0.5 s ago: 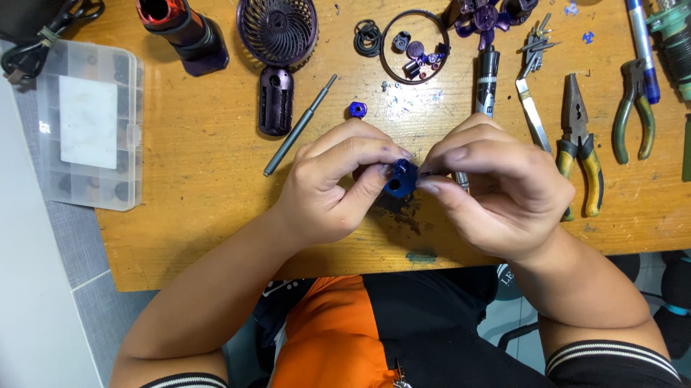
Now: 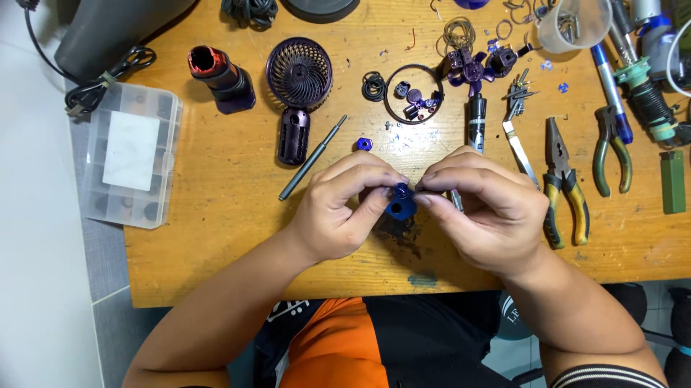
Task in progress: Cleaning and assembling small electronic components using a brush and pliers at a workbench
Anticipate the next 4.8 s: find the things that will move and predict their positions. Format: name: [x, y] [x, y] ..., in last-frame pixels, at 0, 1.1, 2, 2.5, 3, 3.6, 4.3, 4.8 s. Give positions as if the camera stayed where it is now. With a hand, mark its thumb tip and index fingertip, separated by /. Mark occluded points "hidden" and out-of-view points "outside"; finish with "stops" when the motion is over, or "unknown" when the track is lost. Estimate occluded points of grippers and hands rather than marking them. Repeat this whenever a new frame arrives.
right hand: [414, 197]/[426, 180] [413, 206]/[424, 185] [415, 205]/[426, 179] [413, 217]/[416, 194] [405, 219]/[408, 196] stops

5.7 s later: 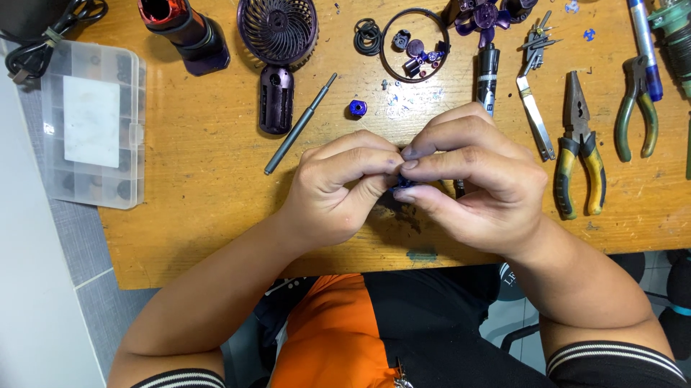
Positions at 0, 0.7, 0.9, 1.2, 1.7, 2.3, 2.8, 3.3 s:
right hand: [400, 190]/[407, 167] [396, 199]/[409, 161] [393, 200]/[423, 153] [399, 190]/[417, 157] [405, 190]/[406, 166] [400, 189]/[401, 169] [410, 191]/[413, 168] [405, 184]/[407, 166]

